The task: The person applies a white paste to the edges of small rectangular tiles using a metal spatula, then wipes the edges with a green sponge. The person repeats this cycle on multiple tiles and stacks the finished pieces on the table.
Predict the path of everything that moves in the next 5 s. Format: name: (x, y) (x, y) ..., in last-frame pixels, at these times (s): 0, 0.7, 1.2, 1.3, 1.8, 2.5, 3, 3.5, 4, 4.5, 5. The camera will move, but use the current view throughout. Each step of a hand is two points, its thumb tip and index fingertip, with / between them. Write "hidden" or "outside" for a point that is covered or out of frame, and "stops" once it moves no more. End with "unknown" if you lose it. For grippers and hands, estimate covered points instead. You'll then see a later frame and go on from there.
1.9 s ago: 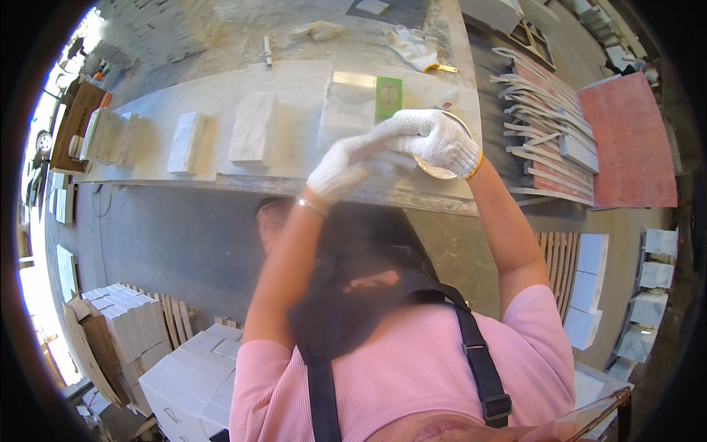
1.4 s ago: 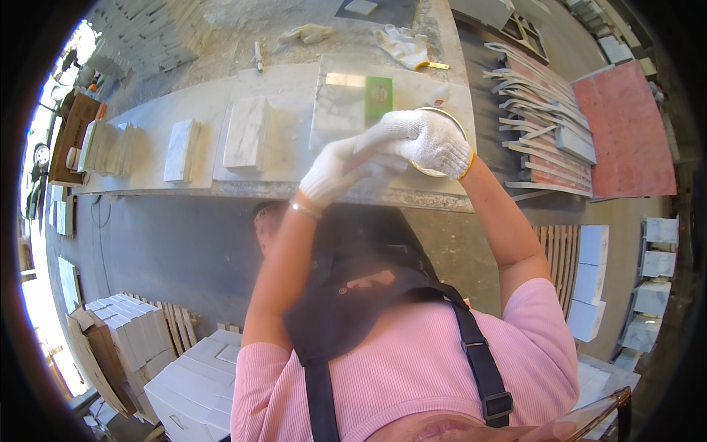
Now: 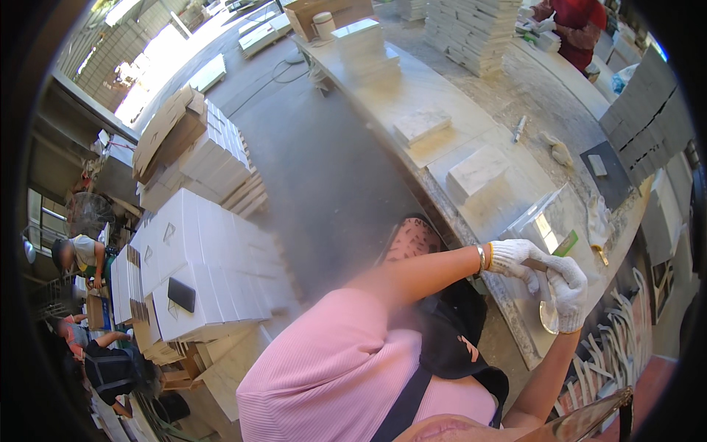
metal spatula: (537, 264) (532, 293) (535, 265) (534, 265) (529, 265) (546, 289) hidden hidden hidden hidden (566, 310)
white marble tile: (532, 276) (524, 276) (527, 280) (520, 280) (518, 267) (515, 268) (523, 270) (524, 283) (485, 268) (478, 272) (511, 310)
left hand: (530, 290)/(550, 278) (519, 282)/(534, 276) (522, 278)/(538, 270) (519, 275)/(530, 266) (523, 267)/(528, 259) (518, 264)/(522, 254) (525, 269)/(534, 258) (525, 284)/(534, 277) (484, 278)/(489, 265) (473, 280)/(481, 268) (505, 313)/(516, 301)
right hand: (551, 278)/(548, 266) (544, 305)/(542, 289) (549, 281)/(546, 265) (543, 285)/(540, 269) (534, 266)/(529, 257) (553, 300)/(553, 286) (550, 285)/(556, 282) (566, 301)/(572, 295) (556, 304)/(556, 301) (549, 302)/(568, 287) (525, 327)/(554, 314)

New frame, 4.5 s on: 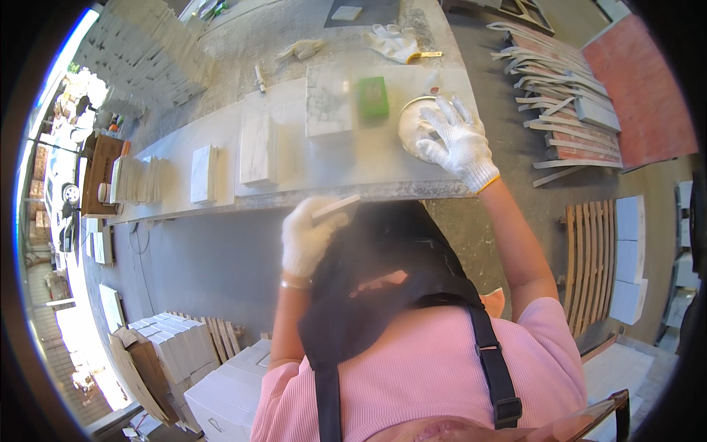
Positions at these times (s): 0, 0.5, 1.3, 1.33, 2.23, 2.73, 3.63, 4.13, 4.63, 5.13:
white marble tile: (337, 210) (395, 196) (398, 202) (401, 205) (398, 225) (396, 223) (396, 205) (426, 175) (411, 176) (381, 171)
left hand: (341, 219)/(335, 205) (393, 204)/(388, 187) (400, 215)/(389, 188) (389, 217)/(388, 186) (396, 226)/(391, 214) (394, 220)/(393, 209) (388, 181)/(388, 176) (357, 179)/(376, 183) (360, 166)/(390, 170) (352, 179)/(363, 163)
right hand: (426, 143)/(425, 114) (416, 196)/(427, 153) (414, 195)/(409, 185) (415, 195)/(409, 185) (414, 167)/(404, 146) (413, 179)/(401, 159) (416, 190)/(409, 189) (463, 152)/(443, 144) (445, 151)/(430, 144) (397, 223)/(397, 193)

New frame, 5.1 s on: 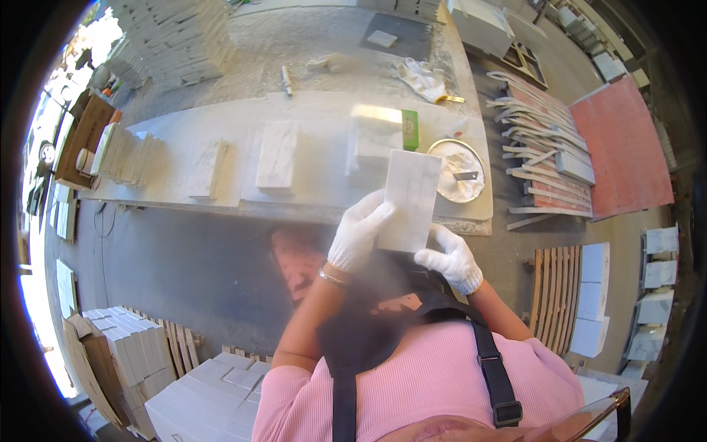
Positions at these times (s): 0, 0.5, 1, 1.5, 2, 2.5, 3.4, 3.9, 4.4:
white marble tile: (409, 201) (276, 152) stops
dark-veined marble tile: (376, 130) (376, 130) (376, 130) (378, 123) (359, 133) (201, 164) stops
white marble tile: hidden hidden hidden hidden (383, 128) (383, 128) (383, 128) (383, 160) (387, 187)
left hand: (390, 205)/(396, 191) (263, 151)/(264, 148) (283, 142)/(269, 133) (367, 145)/(352, 137) (329, 157)/(331, 152) (182, 181)/(187, 176) (346, 152)/(346, 144) (345, 190)/(349, 181) (359, 193)/(369, 186)
right hand: (418, 252)/(415, 224) (412, 246)/(406, 220) (422, 226)/(418, 205) (394, 191)/(397, 151) (396, 209)/(386, 170) (414, 225)/(402, 196) (400, 191)/(401, 153) (419, 188)/(400, 184) (406, 221)/(400, 215)

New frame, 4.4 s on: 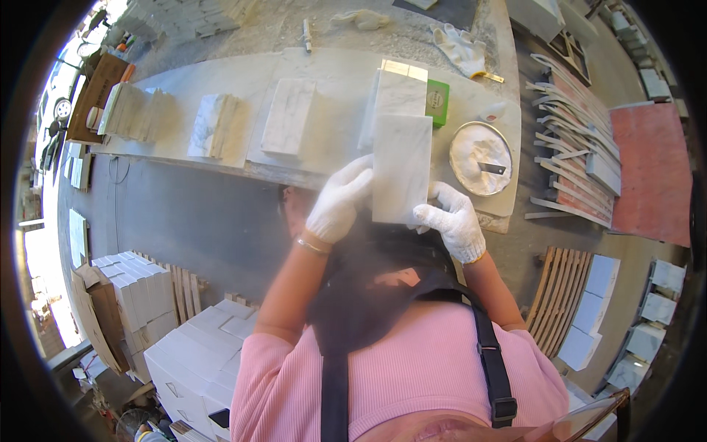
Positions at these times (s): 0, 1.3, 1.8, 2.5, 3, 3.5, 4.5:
white marble tile: (401, 169) (431, 194) (424, 197) (374, 212) (239, 128) (289, 114) (284, 117)
white marble tile: (401, 93) (401, 93) (401, 93) (401, 93) (401, 93) (401, 93) (403, 132)
left hand: (369, 170)/(383, 161) (400, 209)/(414, 199) (384, 219)/(387, 183) (361, 213)/(360, 187) (231, 112)/(233, 101) (286, 101)/(278, 85) (355, 163)/(364, 159)
right hand: (417, 208)/(412, 198) (458, 188)/(449, 175) (449, 201)/(441, 184) (424, 176)/(428, 149) (434, 203)/(434, 183) (436, 181)/(439, 157) (427, 163)/(429, 151)

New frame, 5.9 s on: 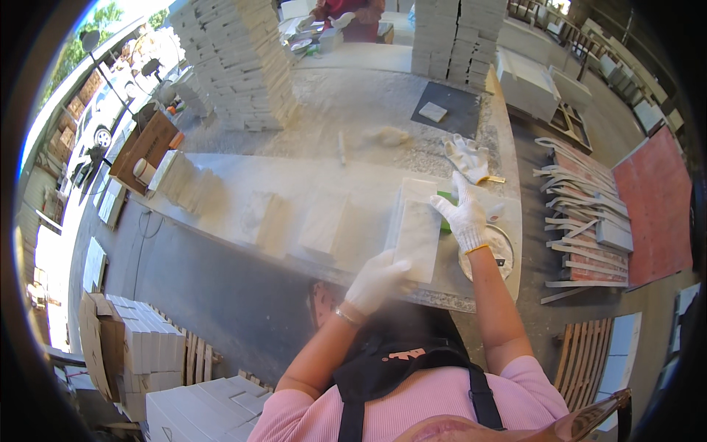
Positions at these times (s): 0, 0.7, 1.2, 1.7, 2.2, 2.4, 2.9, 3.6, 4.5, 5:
white marble tile: (418, 230) (435, 262) (441, 278) (424, 289) (400, 283) (421, 286) (446, 300) (433, 288) (430, 280) (434, 291)
left hand: (409, 263)/(415, 261) (419, 295)/(424, 282) (427, 306)/(428, 287) (413, 316)/(416, 295) (394, 310)/(402, 295) (408, 312)/(417, 301) (424, 314)/(435, 308) (411, 277)/(423, 269) (414, 276)/(424, 263) (410, 279)/(426, 256)
right hand: (431, 201)/(455, 175) (444, 212)/(450, 190) (460, 216)/(458, 201) (441, 227)/(437, 215) (460, 249)/(457, 236) (457, 275)/(446, 265) (472, 284)/(459, 280) (449, 302)/(446, 283) (446, 308)/(441, 289) (450, 321)/(446, 299)

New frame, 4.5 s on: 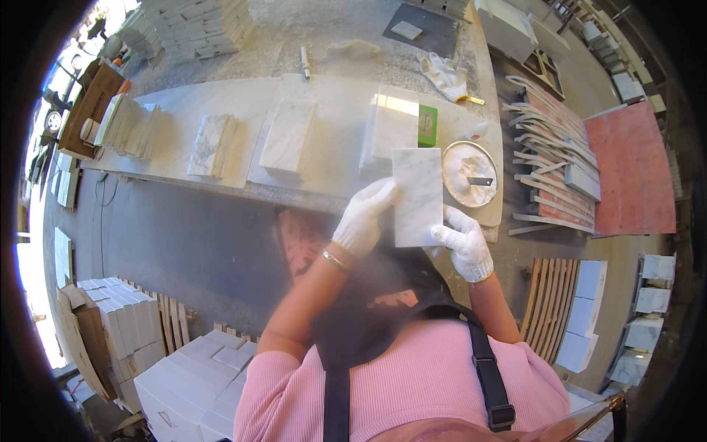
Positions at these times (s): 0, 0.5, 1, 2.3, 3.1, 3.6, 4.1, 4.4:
white marble tile: (418, 197) (423, 209) (431, 215) (286, 127) (297, 136) (293, 136) (293, 128) (293, 128)
left hand: (397, 193)/(405, 180) (392, 197)/(410, 170) (406, 183)/(415, 173) (266, 135)/(267, 121) (313, 143)/(289, 101) (308, 144)/(286, 100) (421, 119)/(418, 87) (406, 194)/(415, 156)
right hand: (434, 229)/(425, 209) (439, 244)/(431, 221) (444, 249)/(438, 224) (437, 222)/(428, 203) (441, 224)/(431, 207) (439, 184)/(431, 165) stops

